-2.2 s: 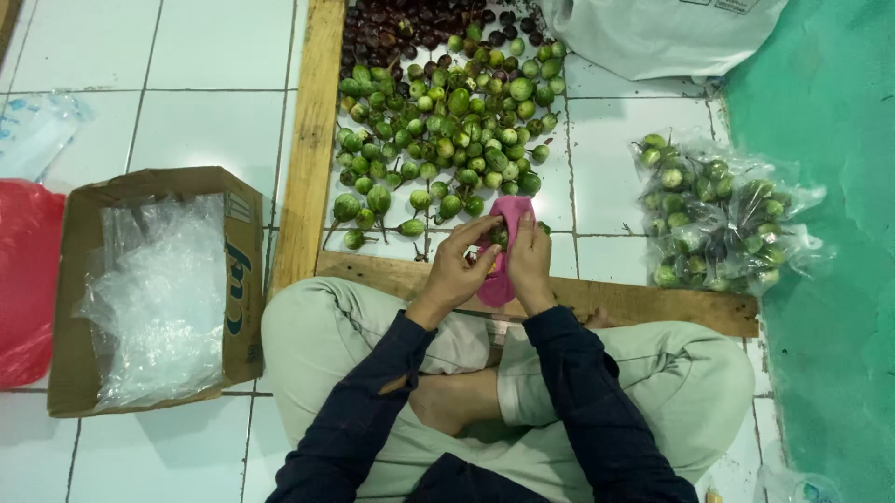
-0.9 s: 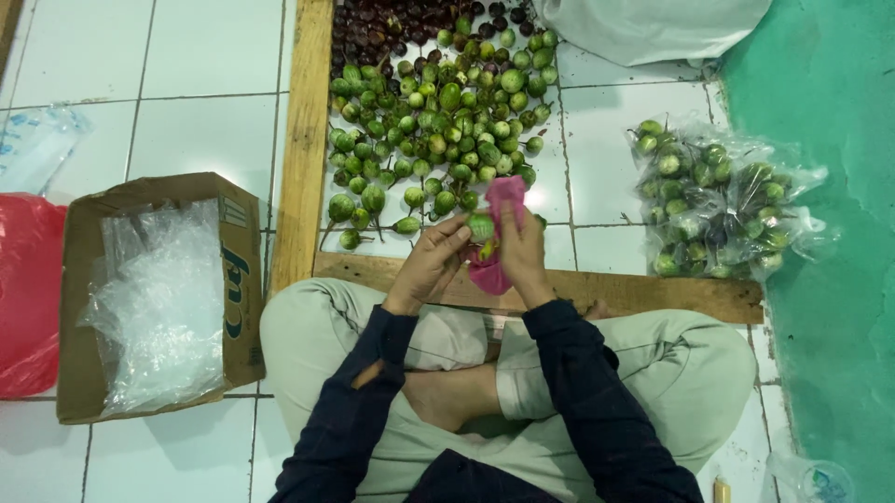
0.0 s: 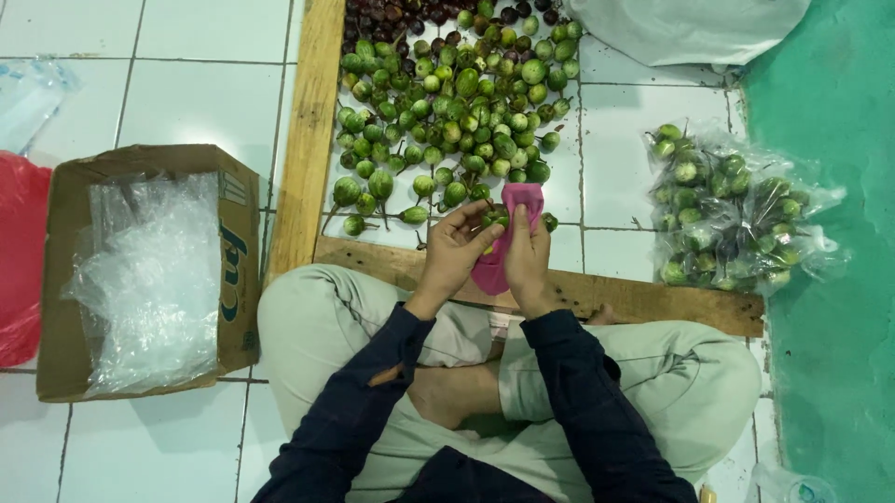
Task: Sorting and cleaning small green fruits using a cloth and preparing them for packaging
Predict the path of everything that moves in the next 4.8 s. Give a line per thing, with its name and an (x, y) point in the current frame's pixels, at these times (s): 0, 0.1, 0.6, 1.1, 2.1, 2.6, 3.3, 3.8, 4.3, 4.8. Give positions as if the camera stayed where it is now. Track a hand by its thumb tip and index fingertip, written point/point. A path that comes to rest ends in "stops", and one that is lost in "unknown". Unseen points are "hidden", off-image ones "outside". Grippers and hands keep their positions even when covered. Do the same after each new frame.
pink cloth: (509, 235) (504, 234) (504, 244) (502, 243) (504, 233) (501, 224) (517, 207) (498, 245) (470, 239) (492, 216)
left hand: (500, 230)/(489, 202) (494, 224)/(481, 197) (498, 233)/(491, 196) (502, 236)/(494, 203) (486, 225)/(481, 199) (486, 224)/(487, 207) (470, 212)/(483, 205) (488, 221)/(490, 212) (453, 207)/(458, 208) (480, 210)/(482, 191)
right hand: (521, 213)/(501, 215) (522, 215)/(493, 219) (521, 206)/(498, 212) (518, 206)/(494, 220) (500, 210)/(494, 236) (482, 220)/(490, 224) (518, 197)/(520, 184) (511, 208)/(497, 227) (463, 242)/(462, 207) (480, 223)/(482, 188)

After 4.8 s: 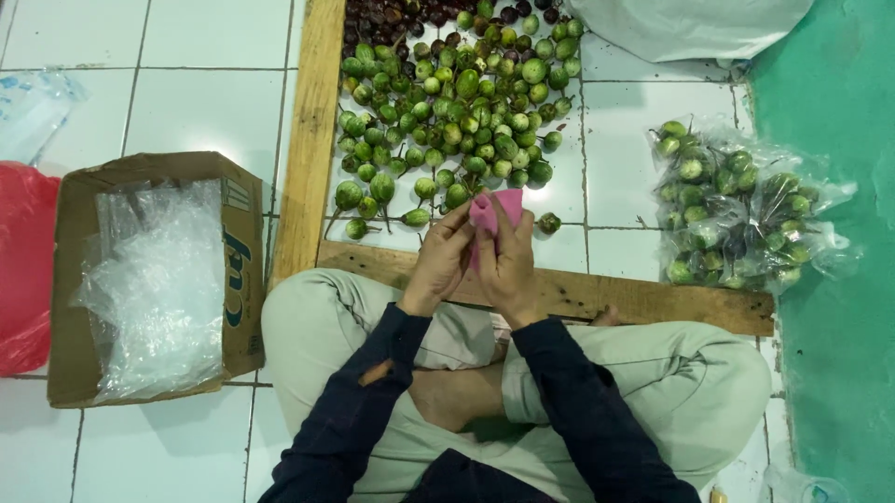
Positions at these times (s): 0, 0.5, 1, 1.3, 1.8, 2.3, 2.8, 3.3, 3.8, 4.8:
pink cloth: (494, 221) (498, 253) (495, 250) (495, 228) (492, 235) (482, 259) (491, 258) (506, 249) (481, 249) (510, 278)
small round green fruit: (490, 227) (490, 227) (488, 225) (470, 230) (470, 228) (465, 250) (471, 244) (475, 237) (467, 249) (451, 264)
left hand: (482, 214)/(485, 195) (486, 231)/(486, 202) (484, 226)/(487, 204) (465, 216)/(474, 205) (459, 209)/(472, 215) (454, 203)/(473, 246) (463, 199)/(480, 229) (473, 205)/(481, 224) (456, 211)/(465, 188) (465, 279)/(445, 262)
right hand: (482, 228)/(483, 193) (509, 207)/(492, 230) (510, 215)/(495, 217) (486, 224)/(476, 225) (483, 221)/(476, 236) (479, 233)/(471, 250) (527, 215)/(500, 241) (507, 210)/(503, 224) (467, 236)/(467, 234) (505, 266)/(547, 217)

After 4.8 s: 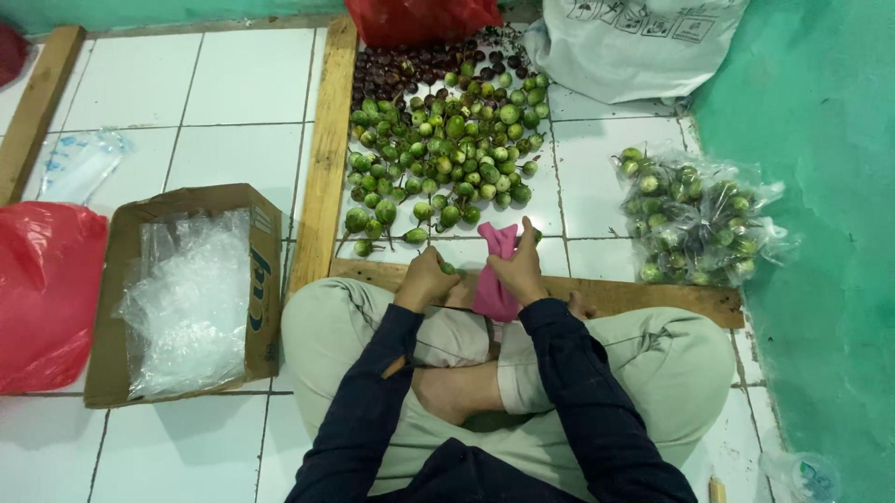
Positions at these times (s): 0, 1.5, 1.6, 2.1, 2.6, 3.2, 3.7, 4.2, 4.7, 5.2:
pink cloth: (496, 271) (496, 275) (501, 272) (505, 255) (493, 235) (490, 248) (521, 237) (562, 222) (558, 220) (563, 206)
left hand: (459, 279)/(441, 266) (487, 271)/(493, 255) (480, 260)/(488, 260) (496, 254)/(496, 253) (470, 213)/(472, 216) (458, 212)/(466, 217) (467, 222)/(474, 226) (468, 218)/(467, 215) (468, 171)/(479, 155) (469, 155)/(478, 147)
right hand: (491, 259)/(525, 218) (477, 250)/(496, 250) (487, 247)/(507, 249) (509, 229)/(510, 235) (522, 227)/(510, 227) (525, 231)/(510, 231) (571, 259)/(556, 259) (569, 261)/(555, 259) (578, 252)/(565, 248) (533, 198)/(525, 193)

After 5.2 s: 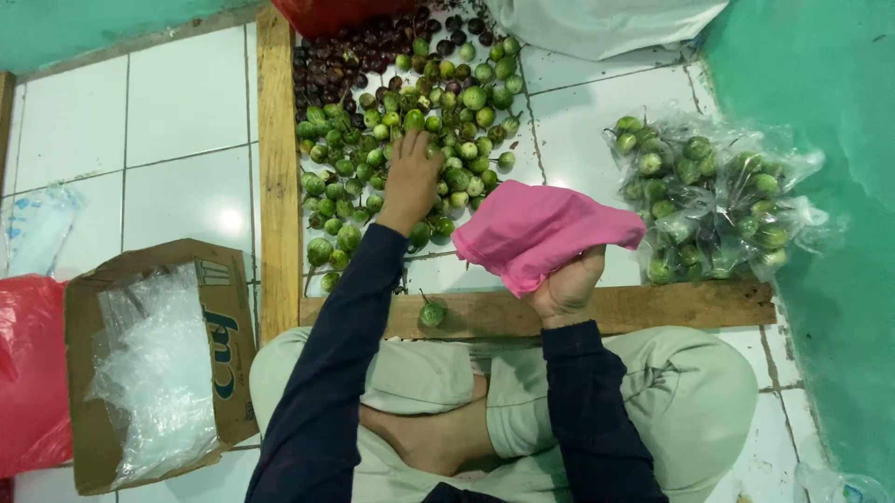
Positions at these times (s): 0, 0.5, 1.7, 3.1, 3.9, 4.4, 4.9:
pink cloth: (540, 233) (477, 261) (468, 276) (476, 281) (463, 283) stops
left hand: (429, 170)/(437, 159) (464, 275)/(463, 250) (467, 283)/(451, 238) (453, 281)/(457, 260) (453, 295)/(450, 268) (446, 287)/(443, 262) (447, 285)/(447, 263)
right hand: (501, 230)/(493, 220) (468, 270)/(465, 255) (461, 262)/(457, 252) (475, 267)/(468, 284) (458, 268)/(445, 271) (470, 263)/(452, 265) (471, 258)/(452, 261)

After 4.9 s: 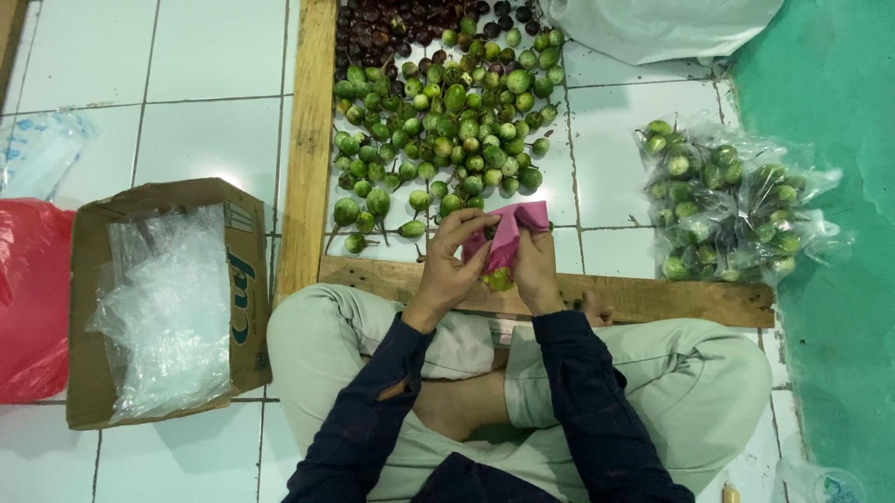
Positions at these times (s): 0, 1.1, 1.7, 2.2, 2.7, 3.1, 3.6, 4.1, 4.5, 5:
pink cloth: (505, 240) (498, 242) (520, 242) (571, 234) (581, 224) (574, 219) (548, 219) (524, 219) (504, 251) (507, 244)
small round green fruit: (489, 231) hidden (445, 225) (429, 277) (430, 282) stops
small round green fruit: hidden hidden hidden hidden hidden hidden hidden (503, 196) (497, 209) (489, 227)
left hand: (492, 240)/(497, 217) (485, 235)/(495, 211) (452, 235)/(447, 217) (437, 291)/(424, 287) (440, 279)/(423, 280) (466, 215)/(454, 208) (478, 186)/(467, 168) (512, 224)/(513, 170) (495, 265)/(503, 222) (499, 245)/(492, 218)
right hand: (512, 221)/(494, 221) (496, 234)/(489, 252) (526, 220)/(513, 233) (586, 208)/(566, 209) (609, 205)/(582, 195) (593, 210)/(568, 201) (528, 230)/(526, 207) (493, 261)/(513, 209) (511, 228)/(500, 251) (504, 215)/(494, 223)

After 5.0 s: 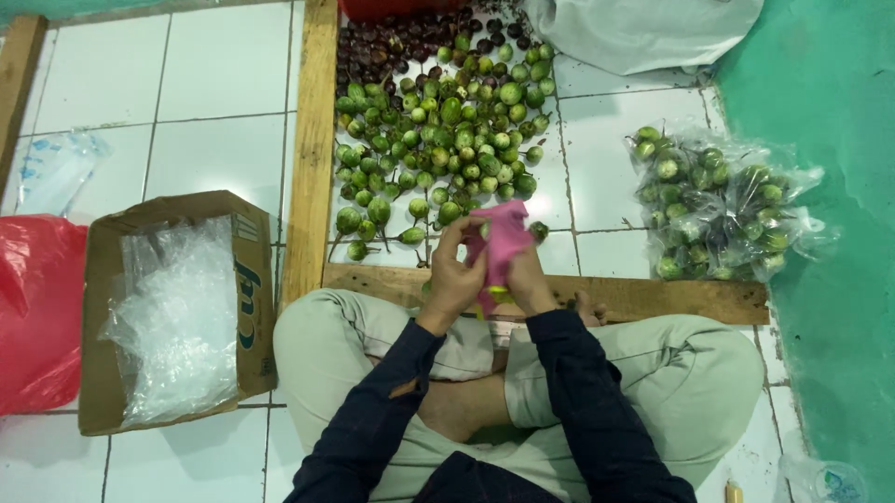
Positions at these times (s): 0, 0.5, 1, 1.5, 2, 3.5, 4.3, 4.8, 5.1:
pink cloth: (501, 247) (489, 237) (494, 245) (504, 257) (502, 252) (474, 274) (447, 284) stops
small round green fruit: (482, 231) (474, 236) (465, 241) (473, 239) (481, 237) (401, 299) (378, 293) stops
clear plastic bag: hidden hidden hidden hidden hidden hidden (125, 365) (136, 343) (73, 364)
left hand: (493, 248)/(485, 222) (488, 241)/(478, 210) (491, 252)/(484, 217) (503, 258)/(503, 225) (487, 249)/(489, 220) (397, 314)/(393, 296) (143, 396)/(108, 403) (156, 386)/(157, 387) (78, 420)/(81, 422)
right hand: (497, 219)/(487, 227) (503, 219)/(484, 226) (505, 227)/(488, 238) (510, 240)/(498, 254) (514, 222)/(501, 254) (451, 288)/(451, 271) (185, 393)/(180, 389) (186, 391)/(182, 378) (159, 382)/(157, 378)

